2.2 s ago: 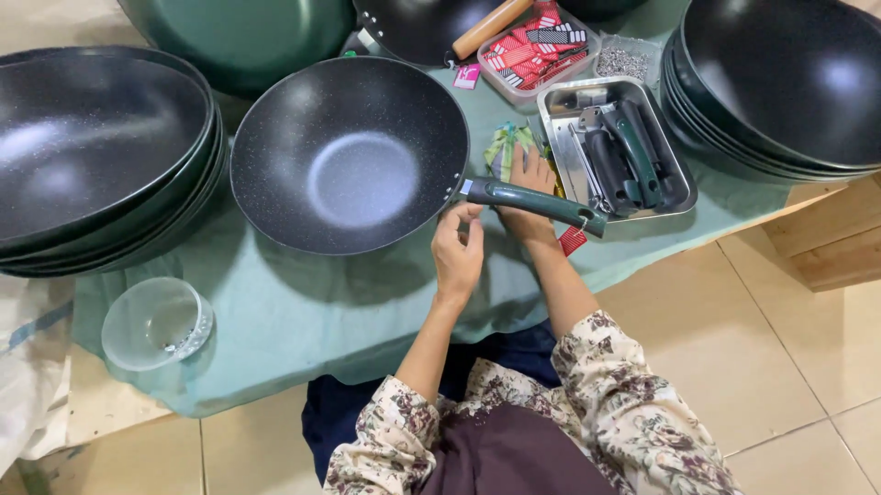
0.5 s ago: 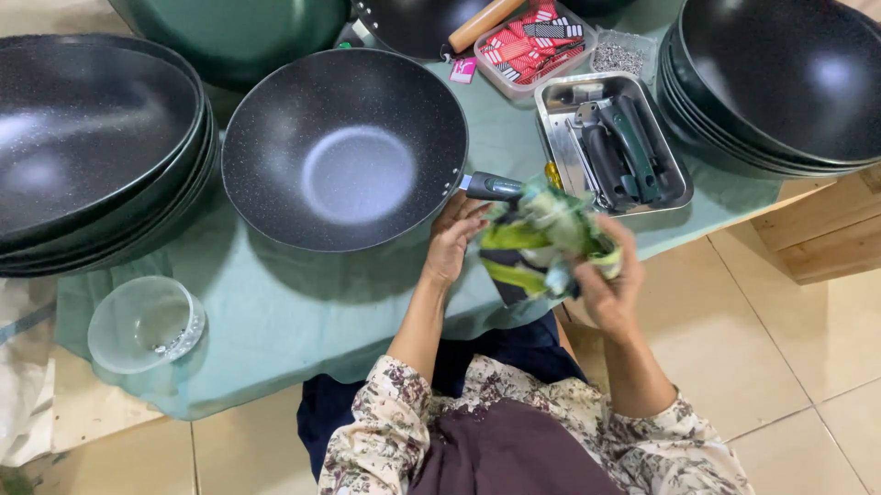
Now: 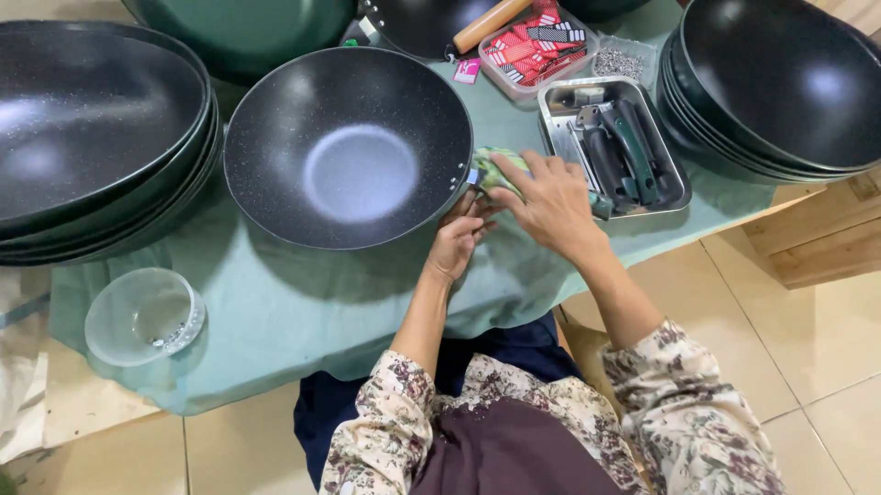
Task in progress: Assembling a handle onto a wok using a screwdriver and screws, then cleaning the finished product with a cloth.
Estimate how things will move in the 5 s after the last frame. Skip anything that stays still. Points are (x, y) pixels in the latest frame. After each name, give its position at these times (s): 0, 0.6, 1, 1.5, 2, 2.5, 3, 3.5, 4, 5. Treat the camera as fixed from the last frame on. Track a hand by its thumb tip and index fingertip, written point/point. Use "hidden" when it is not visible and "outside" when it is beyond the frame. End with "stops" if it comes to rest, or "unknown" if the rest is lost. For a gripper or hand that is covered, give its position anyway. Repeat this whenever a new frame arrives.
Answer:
green patterned cleaning cloth: (509, 172) (533, 191) (531, 198) (498, 192) (504, 194) (547, 210) (530, 205) (508, 207) (530, 207) (504, 190)
left hand: (483, 222)/(488, 185) (482, 221)/(485, 192) (479, 219)/(483, 197) (477, 222)/(477, 202) (480, 225)/(485, 199) (474, 223)/(478, 200) (471, 223)/(474, 201) (469, 223)/(471, 199) (478, 227)/(484, 202) (474, 224)/(475, 204)
right hand: (491, 194)/(492, 158) (518, 209)/(507, 165) (538, 222)/(507, 178) (504, 215)/(474, 165) (507, 215)/(487, 163) (541, 227)/(519, 179) (521, 226)/(500, 175) (494, 217)/(481, 169) (520, 219)/(500, 172) (515, 220)/(488, 192)

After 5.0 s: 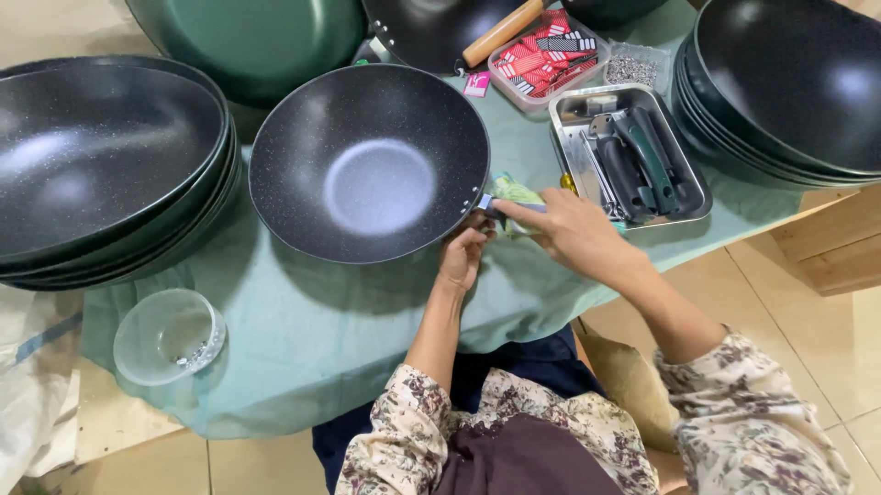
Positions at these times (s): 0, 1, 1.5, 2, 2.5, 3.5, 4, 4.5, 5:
green wok with black interior and dark green handle: (369, 164) (373, 166) (377, 164) (378, 162) (386, 164) (380, 156) (434, 141) (474, 109) (386, 78)
green patterned cleaning cloth: (516, 202) (567, 236) (560, 231) (510, 213) (527, 217) (581, 209) (562, 190) (530, 164) (522, 167)
left hand: (487, 236)/(488, 215) (490, 241)/(492, 215) (492, 239)/(489, 220) (494, 238)/(488, 225) (503, 238)/(499, 225) (465, 202)/(470, 195) (498, 201)/(496, 193) (416, 182)/(411, 184) (278, 162)/(303, 178)
right hand: (528, 232)/(500, 205) (560, 245)/(534, 204) (556, 251)/(531, 201) (514, 239)/(490, 195) (523, 240)/(504, 194) (583, 234)/(572, 174) (565, 187)/(582, 148) (528, 159)/(562, 127) (519, 175)/(553, 141)

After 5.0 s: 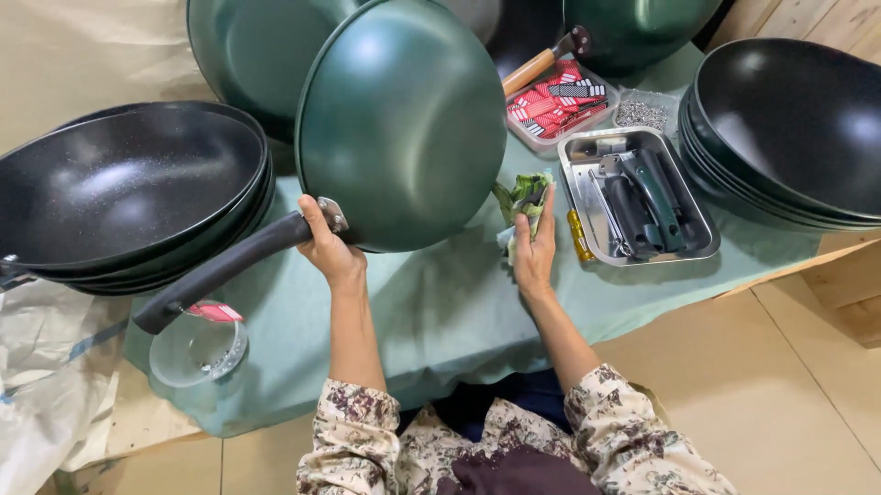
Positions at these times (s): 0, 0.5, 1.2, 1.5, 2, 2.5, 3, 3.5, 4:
green patterned cleaning cloth: (524, 206) (526, 199) (539, 191) (415, 198) (419, 69) (363, 45) (310, 149) (352, 202) (310, 122)
left hand: (301, 197)/(322, 212) (310, 186)/(327, 197) (298, 189)/(315, 190) (300, 191)/(316, 193) (301, 201)/(315, 201) (303, 202)/(319, 192) (291, 189)/(317, 189) (302, 202)/(319, 204) (300, 203)/(315, 182)
right hand: (521, 214)/(554, 184) (526, 211)/(559, 182) (548, 208)/(575, 180) (396, 258)/(388, 227) (396, 111)/(393, 71) (316, 49)/(313, 35) (297, 196)/(284, 190) (341, 235)/(318, 228) (287, 171)/(276, 160)

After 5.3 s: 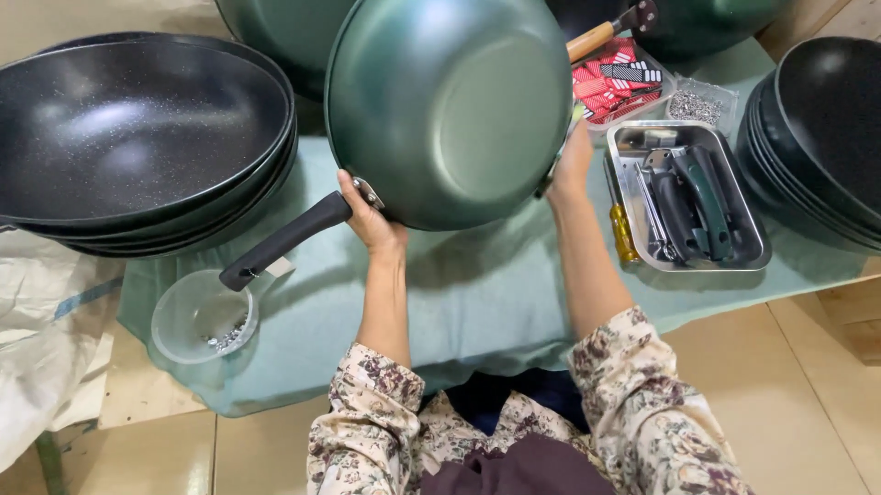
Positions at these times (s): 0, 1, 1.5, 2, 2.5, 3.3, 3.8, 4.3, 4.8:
green patterned cleaning cloth: (566, 138) (524, 80) (456, 206) (563, 126) (518, 143) (401, 137) (496, 7) (542, 192) (425, 147)
left hand: (341, 168)/(355, 168) (344, 175)/(359, 163) (344, 165)/(362, 164) (345, 176)/(362, 177) (349, 177)/(367, 188) (347, 166)/(367, 161) (345, 179)/(360, 168) (341, 170)/(362, 175) (345, 168)/(365, 166)
right hand: (578, 111)/(564, 106) (492, 118)/(488, 82) (455, 241)/(421, 232) (581, 103)/(588, 84) (485, 204)/(479, 166) (374, 192)/(360, 179) outside (560, 181)/(564, 167) (389, 198)/(370, 179)

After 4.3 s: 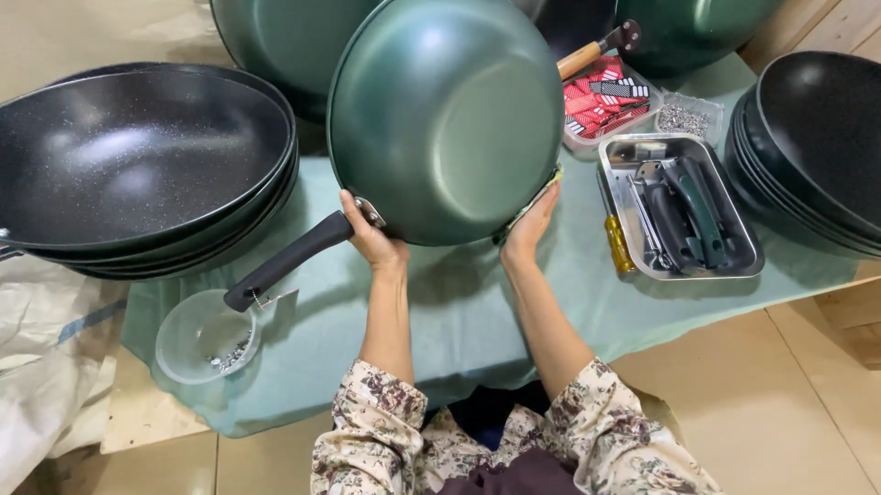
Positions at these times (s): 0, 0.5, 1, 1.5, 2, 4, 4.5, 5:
green wok with black interior and dark green handle: (446, 118) (442, 113) (434, 124) (441, 125) (440, 126) (471, 138) (472, 158) (494, 231)
green patterned cleaning cloth: (537, 201) (422, 160) (506, 136) (522, 188) (493, 86) hidden (612, 110) (608, 162)
left hand: (341, 185)/(361, 188) (345, 182)/(364, 180) (339, 189)/(354, 185) (342, 187)/(357, 180) (343, 199)/(354, 182) (345, 187)/(364, 208) (339, 228)/(363, 201) (359, 226)/(373, 211)
right hand: (554, 189)/(557, 176) (388, 210)/(370, 192) (473, 167)/(483, 131) (495, 214)/(511, 180) (447, 148)/(452, 98) unknown

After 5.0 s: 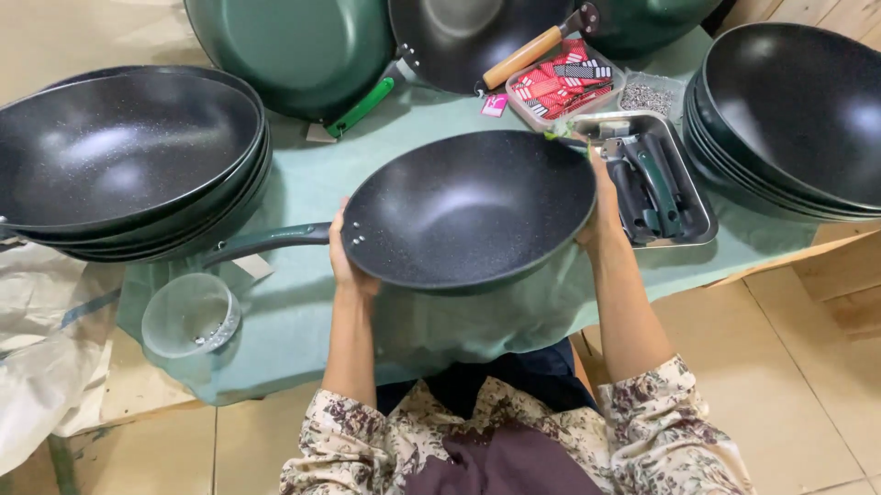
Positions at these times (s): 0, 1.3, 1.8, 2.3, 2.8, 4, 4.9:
green wok with black interior and dark green handle: (468, 210) (444, 164) (444, 138) (431, 115) (417, 116) (441, 116) (436, 115)
green patterned cleaning cloth: (575, 138) (546, 122) (554, 112) (487, 147) (410, 199) (442, 84) (485, 25)
left hand: (337, 210)/(352, 195) (400, 258)/(401, 249) (390, 233)/(379, 211) (383, 216)/(371, 196) (380, 223)/(384, 228) (401, 228)/(402, 247) (398, 227)/(383, 249)
right hand: (590, 141)/(567, 141) (549, 152)/(550, 108) (541, 135)/(532, 114) (461, 176)/(455, 140) (392, 223)/(376, 202) (430, 104)/(410, 81) (458, 38)/(443, 9)

